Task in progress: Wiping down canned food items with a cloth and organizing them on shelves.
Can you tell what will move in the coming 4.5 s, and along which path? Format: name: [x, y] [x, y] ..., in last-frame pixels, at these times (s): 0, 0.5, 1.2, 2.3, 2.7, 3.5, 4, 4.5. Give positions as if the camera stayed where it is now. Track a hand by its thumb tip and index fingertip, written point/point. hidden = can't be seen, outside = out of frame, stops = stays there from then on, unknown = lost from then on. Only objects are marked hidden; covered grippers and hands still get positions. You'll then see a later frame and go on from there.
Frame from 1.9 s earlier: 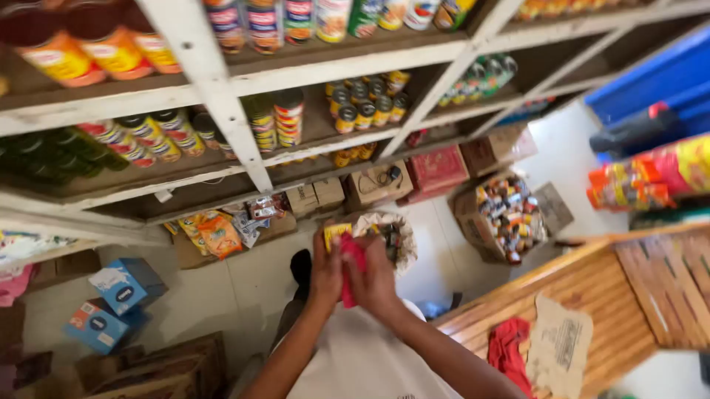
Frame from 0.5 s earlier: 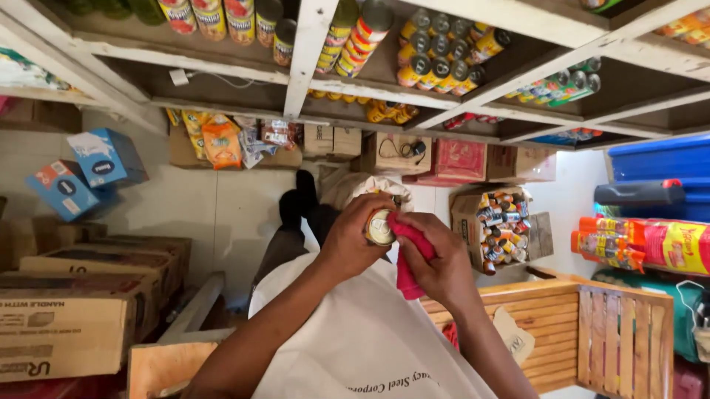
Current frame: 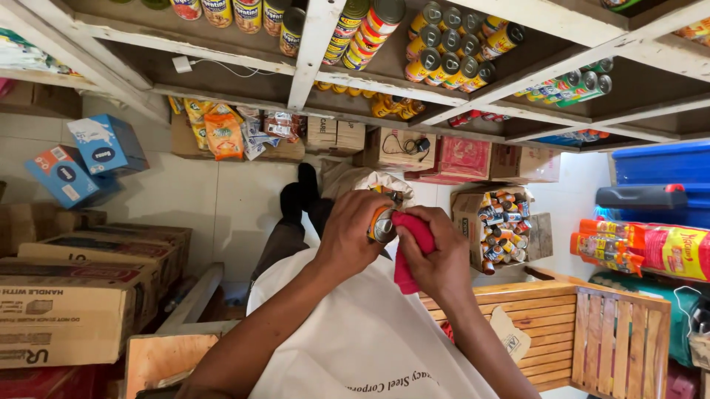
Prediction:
pinkish-red wiping cloth: [412, 246] [399, 251] [405, 242] [392, 249] [399, 244] [422, 247] [409, 238] [411, 243]
right hand: [398, 230]/[406, 214] [385, 232]/[388, 223] [396, 221]/[397, 217] [379, 228]/[380, 224] [385, 227]/[391, 223] [421, 220]/[410, 213] [398, 222]/[400, 216] [399, 221]/[397, 217]

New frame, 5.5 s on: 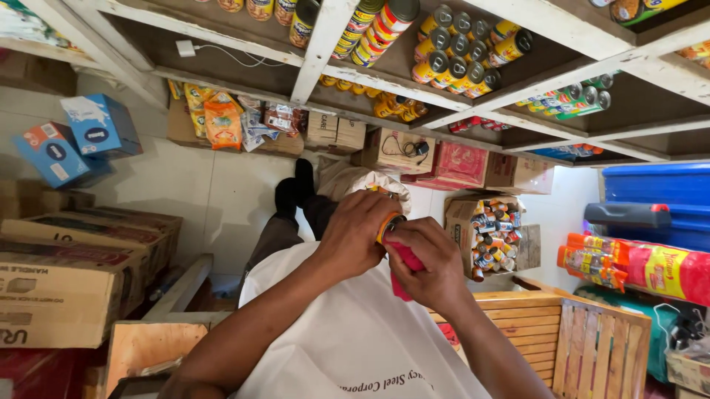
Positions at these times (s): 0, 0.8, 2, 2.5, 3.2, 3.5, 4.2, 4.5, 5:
small yellow-labelled food can: [388, 228] [386, 223] [377, 204] [380, 211] stops
pinkish-red wiping cloth: [404, 264] [409, 256] [402, 256] [397, 261] [408, 256] [413, 247] [397, 258] stops
left hand: [383, 240]/[401, 211] [387, 236]/[395, 206] [380, 189]/[377, 173] [384, 191]/[386, 193] [379, 187]/[386, 196] [380, 192]/[386, 200] [382, 194]/[384, 202] [377, 191]/[381, 199] [383, 195]/[385, 202]
right hand: [388, 242]/[385, 237] [397, 236]/[394, 233] [391, 238]/[391, 230] [390, 235]/[391, 232] [399, 235]/[399, 233] [403, 223]/[404, 222] [385, 237]/[386, 235] stops

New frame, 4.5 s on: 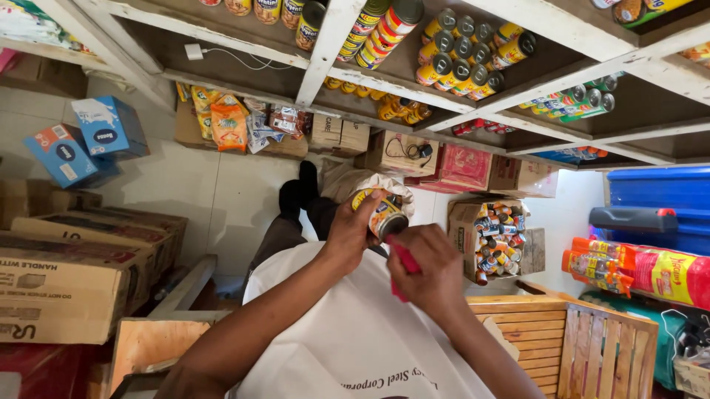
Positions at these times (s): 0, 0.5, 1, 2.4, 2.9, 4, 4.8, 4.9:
small yellow-labelled food can: [379, 213] [384, 212] [379, 214] [378, 203] [384, 221] [384, 216] [374, 207] [362, 219]
pinkish-red wiping cloth: [403, 260] [400, 260] [407, 251] [427, 255] [411, 226] [407, 221] [379, 233] [387, 220]
left hand: [382, 190]/[386, 199] [387, 194]/[389, 202] [383, 191]/[389, 199] [384, 195]/[372, 191] [382, 192]/[394, 207] [381, 193]/[393, 201] [361, 184]/[378, 191] [357, 195]/[371, 195]
right hand: [393, 244]/[391, 241] [390, 239]/[389, 237] [398, 228]/[397, 227] [414, 239]/[416, 232] [404, 215]/[409, 204] [403, 220]/[406, 206] [373, 228]/[373, 213] [383, 210]/[387, 191]

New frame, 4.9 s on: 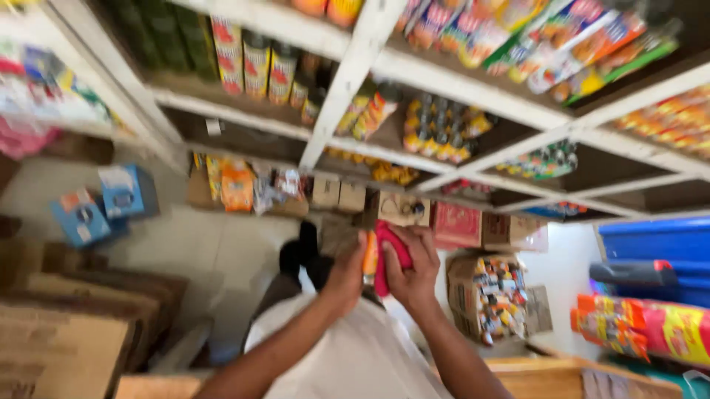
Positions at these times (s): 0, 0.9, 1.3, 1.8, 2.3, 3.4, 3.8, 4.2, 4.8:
small yellow-labelled food can: [368, 255] [325, 247] [343, 257] [350, 243] [355, 231] [365, 235] [366, 237] [337, 225] [301, 227]
pinkish-red wiping cloth: [389, 253] [359, 262] [367, 263] [377, 248] [373, 255] [378, 265] [367, 268] [353, 261] [331, 257]
left hand: [363, 232]/[376, 233] [314, 236]/[320, 233] [337, 248]/[355, 243] [346, 231]/[364, 222] [348, 219]/[371, 215] [357, 223]/[379, 215] [350, 227]/[368, 216] [329, 220]/[339, 199] [302, 229]/[296, 202]
right hand: [385, 244]/[388, 226] [357, 262]/[363, 234] [364, 257]/[378, 240] [372, 243]/[384, 231] [367, 251]/[379, 238] [373, 258]/[381, 243] [357, 267]/[367, 253] [349, 255]/[359, 237] [327, 251]/[333, 231]

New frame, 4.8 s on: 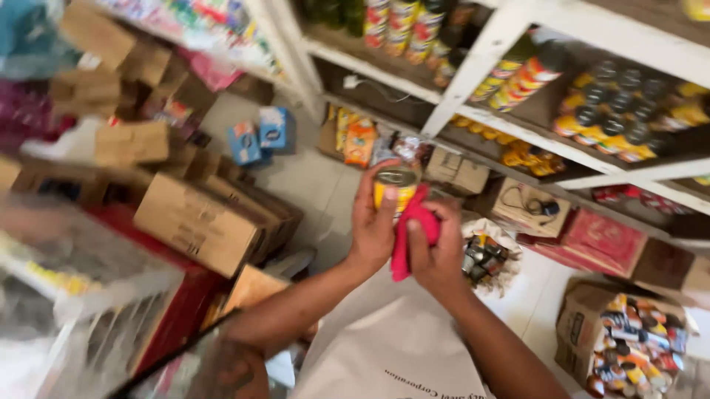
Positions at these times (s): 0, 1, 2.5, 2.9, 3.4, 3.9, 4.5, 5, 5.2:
small yellow-labelled food can: [394, 190] [447, 222] [425, 200] [459, 207] [448, 199] [448, 200] [443, 203] [442, 201] [458, 208]
pinkish-red wiping cloth: [414, 228] [471, 227] [444, 220] [483, 205] [470, 202] [466, 215] [469, 222] [470, 218] [496, 193]
left hand: [393, 191]/[396, 164] [447, 216]/[448, 192] [410, 180]/[432, 173] [451, 186]/[464, 178] [435, 175]/[454, 168] [427, 183]/[452, 173] [462, 200]/[454, 178] [455, 196]/[456, 179] [480, 210]/[473, 189]
right hand: [412, 221]/[423, 203] [475, 215]/[479, 201] [439, 206]/[456, 191] [486, 191]/[503, 177] [473, 188]/[486, 173] [466, 203]/[482, 189] [474, 208]/[483, 194] [466, 208]/[484, 193] [507, 178]/[520, 166]

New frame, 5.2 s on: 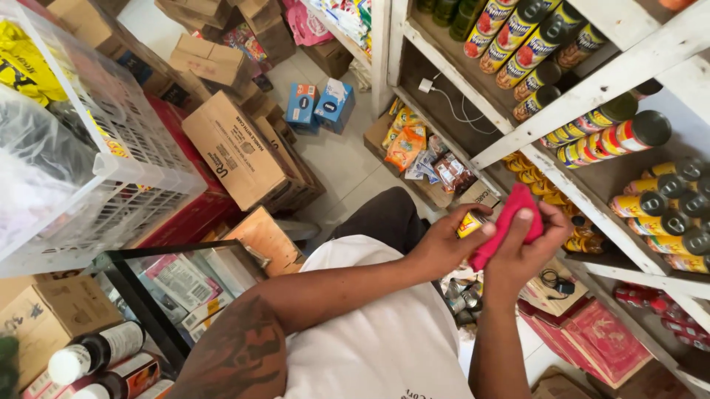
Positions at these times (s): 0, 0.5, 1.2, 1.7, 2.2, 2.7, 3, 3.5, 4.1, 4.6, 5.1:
small yellow-labelled food can: [470, 225] [471, 238] [467, 225] [465, 228] [472, 236] [463, 226] [467, 236] [467, 239] [472, 232] [465, 226] [467, 228]
pinkish-red wiping cloth: [511, 223] [517, 231] [488, 247] [491, 244] [494, 243] [492, 242] [496, 236] [499, 235] [505, 240] [493, 239] [498, 236]
left hand: [491, 231]/[490, 213] [491, 238]/[490, 221] [491, 225]/[483, 217] [477, 226]/[480, 218] [473, 221]/[485, 215] [480, 224]/[484, 219] [476, 223]/[482, 220] [471, 220]/[478, 222] [489, 238]/[487, 231] [486, 227]/[481, 216] [486, 227]/[483, 217]
right hand: [527, 212]/[542, 206] [533, 218]/[551, 214] [497, 237]/[513, 231] [501, 232]/[523, 226] [505, 233]/[523, 226] [502, 229]/[520, 221] [510, 224]/[528, 217] [514, 220]/[532, 212] [519, 227]/[537, 221] [508, 226]/[525, 219] [510, 221]/[528, 215]

